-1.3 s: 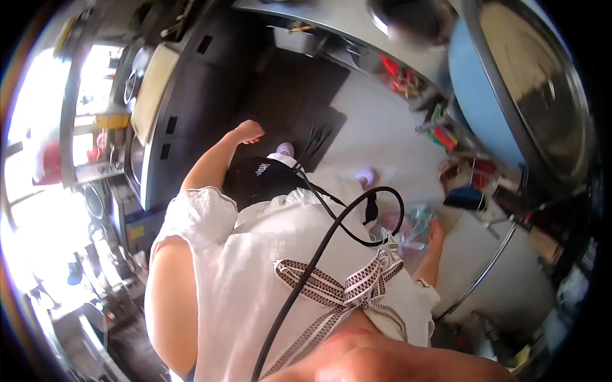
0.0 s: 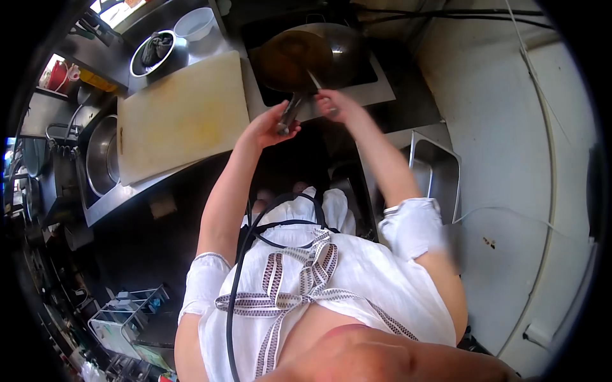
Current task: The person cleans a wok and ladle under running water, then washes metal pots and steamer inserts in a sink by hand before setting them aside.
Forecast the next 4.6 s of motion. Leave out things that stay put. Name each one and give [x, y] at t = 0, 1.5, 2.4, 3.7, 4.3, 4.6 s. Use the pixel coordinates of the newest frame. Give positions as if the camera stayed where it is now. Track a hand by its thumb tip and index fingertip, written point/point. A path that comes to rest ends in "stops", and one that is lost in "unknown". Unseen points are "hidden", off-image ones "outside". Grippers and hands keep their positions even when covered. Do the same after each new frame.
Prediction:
long-handled steel ladle: [315, 81] [319, 76] [283, 73] [262, 66] [259, 72] [258, 72]
gray dish brush: hidden hidden hidden [337, 52] [301, 73] [300, 70]
left hand: [284, 102]/[295, 118] [300, 106]/[299, 111] [289, 96]/[293, 105] [263, 96]/[255, 101] [277, 105]/[271, 106] [274, 103]/[270, 104]
right hand: [318, 91]/[319, 97] [345, 109]/[355, 111] outside [330, 44]/[325, 49] [307, 69]/[324, 73] [308, 67]/[326, 68]

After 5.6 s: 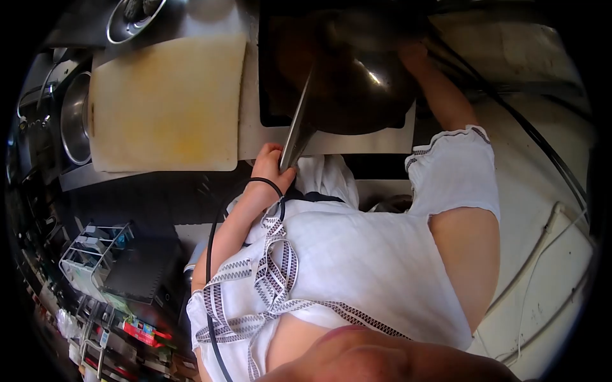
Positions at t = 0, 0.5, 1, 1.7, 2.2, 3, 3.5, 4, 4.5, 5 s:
long-handled steel ladle: [302, 107] [290, 104] [290, 107] [285, 109] [273, 95] [263, 97] [276, 94] [286, 107] [298, 117] [296, 124]
gray dish brush: [396, 64] [385, 47] [385, 60] [384, 78] [367, 47] hidden hidden [383, 71] [396, 134] [415, 242]
left hand: [291, 167]/[285, 156] [291, 164]/[284, 155] [292, 161]/[282, 153] [291, 166]/[283, 160] [279, 161]/[273, 154] [258, 166]/[253, 158] [273, 158]/[266, 152] [286, 165]/[282, 155] [298, 168]/[294, 165] [295, 164]/[298, 167]
right hand: [404, 55]/[406, 53] [409, 60]/[412, 56] [422, 73]/[427, 72] [396, 84]/[401, 84] [374, 56]/[376, 56] [367, 72]/[365, 67] [367, 52]/[369, 50] [367, 83]/[369, 83] [342, 116]/[344, 128] [321, 132]/[298, 137]

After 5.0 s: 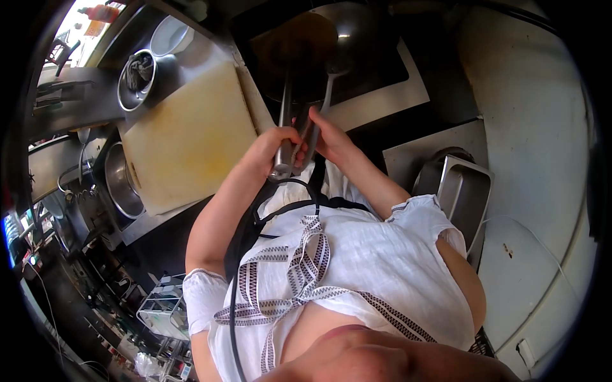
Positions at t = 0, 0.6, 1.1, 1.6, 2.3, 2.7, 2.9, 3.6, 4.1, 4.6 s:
dark metal wok: [316, 53] [323, 48] [319, 41] [322, 51] [299, 45] [297, 46] [293, 47] [304, 53] stops
long-handled steel ladle: [286, 107] [284, 115] [290, 114] [274, 91] [267, 90] [282, 103] [283, 97] [289, 87] [289, 87] [278, 83]
gray dish brush: [327, 103] [337, 130] [333, 130] [302, 108] [320, 49] [362, 53] [362, 53] [362, 53] [362, 53] [365, 64]
left hand: [298, 140]/[303, 142] [278, 165]/[310, 150] [295, 164]/[309, 164] [276, 151]/[275, 137] [248, 142]/[243, 118] [250, 140]/[246, 121] [249, 134]/[245, 126] [301, 29]/[301, 33] outside [265, 83]/[250, 87]
right hand: [317, 107]/[299, 120] [314, 125]/[299, 137] [317, 130]/[298, 137] [287, 116]/[271, 123] [330, 68]/[339, 71] outside outside outside/[319, 4] [361, 23]/[365, 24] [369, 67]/[377, 73]

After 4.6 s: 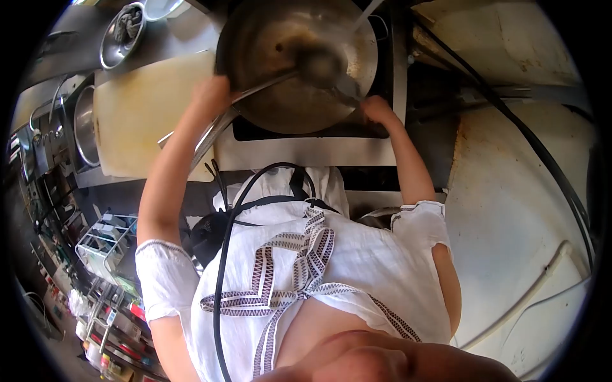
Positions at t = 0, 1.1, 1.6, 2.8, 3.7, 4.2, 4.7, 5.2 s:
long-handled steel ladle: [258, 88] [211, 103] [211, 98] [219, 107] [225, 105] [234, 114] [260, 111] [265, 122]
gray dish brush: [356, 102] hidden [288, 63] [289, 121] [351, 79] [341, 75] [331, 71] [319, 66]
left hand: [239, 96]/[223, 92] [193, 148]/[184, 158] [195, 148]/[187, 158] [204, 147]/[196, 155] [206, 149]/[198, 156] [212, 142]/[203, 146] [247, 133]/[232, 139] [253, 140]/[239, 153]
right hand: [360, 103]/[366, 111] [306, 85]/[309, 80] [307, 61]/[312, 57] [298, 127]/[306, 130] [355, 96]/[362, 94] [351, 70]/[356, 70] [333, 87]/[338, 90] [325, 73]/[329, 74]

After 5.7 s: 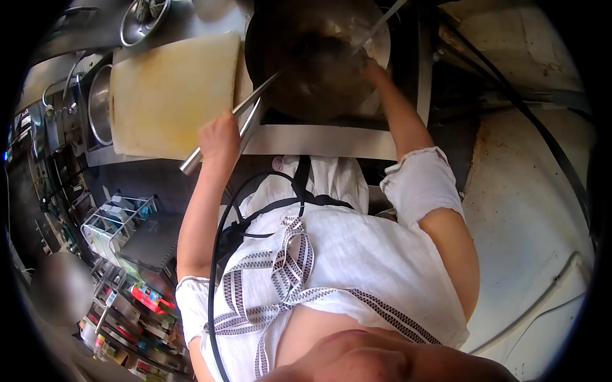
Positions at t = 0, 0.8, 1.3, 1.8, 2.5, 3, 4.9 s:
long-handled steel ladle: [260, 91] [266, 89] [269, 83] [229, 71] [212, 67] [216, 69] [232, 79]
gray dish brush: [360, 59] [353, 71] [357, 68] [371, 73] [308, 104] [290, 84] hidden
left hand: [228, 121]/[228, 125] [207, 105]/[209, 108] [216, 103]/[217, 106] [189, 130]/[187, 125] [197, 135]/[193, 142] [201, 135]/[196, 136] [207, 149]/[203, 146]
right hand: [363, 71]/[366, 73] [356, 78]/[361, 84] [359, 71]/[360, 75] [372, 82]/[373, 82] [308, 102]/[318, 109] [293, 86]/[302, 92] [389, 54]/[393, 57]

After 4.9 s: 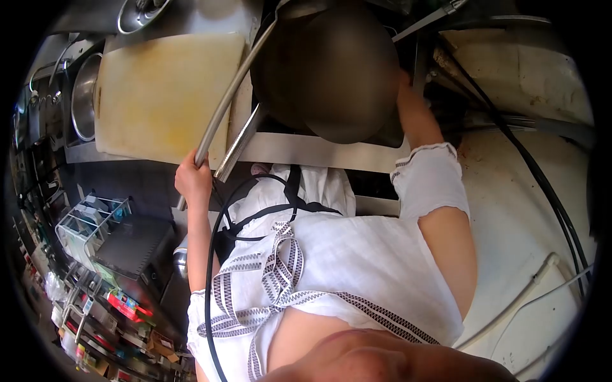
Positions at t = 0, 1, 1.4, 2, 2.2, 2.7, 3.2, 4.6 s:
long-handled steel ladle: [237, 82] [213, 80] [220, 77] [298, 120] [303, 123] [303, 122] [293, 92] [219, 74]
left hand: [205, 154]/[200, 150] [197, 156]/[193, 154] [207, 153]/[202, 150] [284, 137]/[280, 147] [292, 138]/[290, 147] [290, 134]/[294, 142] [262, 128]/[263, 123] [210, 145]/[205, 143]
right hand: [384, 71]/[387, 75] [308, 33]/[302, 40] [309, 67]/[308, 74] [362, 75]/[366, 77] [353, 91]/[356, 94] [375, 76]/[376, 82] [376, 82]/[377, 87] [311, 44]/[305, 52]

